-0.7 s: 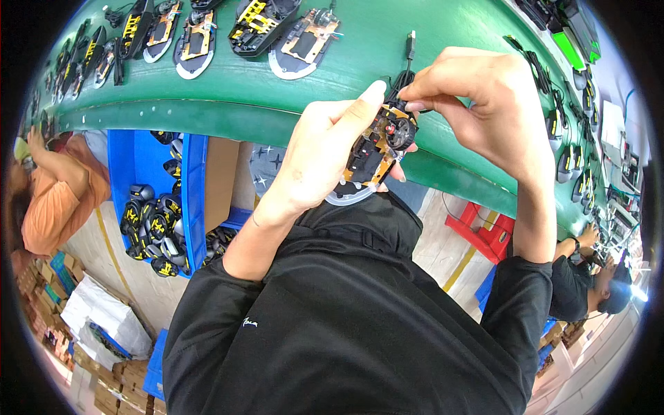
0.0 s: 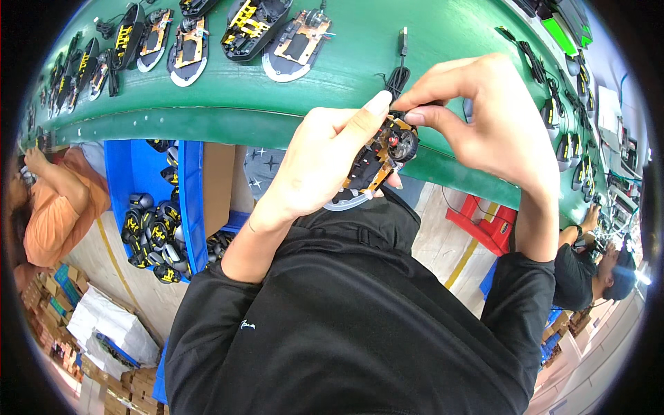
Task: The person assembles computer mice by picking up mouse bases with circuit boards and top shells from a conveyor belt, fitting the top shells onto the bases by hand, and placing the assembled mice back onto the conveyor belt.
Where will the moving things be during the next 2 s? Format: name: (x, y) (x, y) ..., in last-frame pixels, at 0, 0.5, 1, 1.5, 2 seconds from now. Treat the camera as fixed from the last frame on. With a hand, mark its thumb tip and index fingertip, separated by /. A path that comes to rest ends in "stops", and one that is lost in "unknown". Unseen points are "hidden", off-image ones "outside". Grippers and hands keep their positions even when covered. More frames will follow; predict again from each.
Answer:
wired mouse base with circuit board: (373, 158) (355, 144) (368, 123) (371, 116) (371, 111)
black and yellow mouse top shell: (469, 108) (481, 102) (487, 99) (392, 110) (385, 108)
left hand: (383, 92)/(403, 142) (357, 79)/(390, 114) (351, 63)/(406, 87) (353, 58)/(399, 66) (351, 56)/(412, 63)
right hand: (419, 115)/(408, 101) (400, 97)/(386, 76) (470, 99)/(504, 93) (375, 125)/(419, 77) (367, 126)/(413, 75)

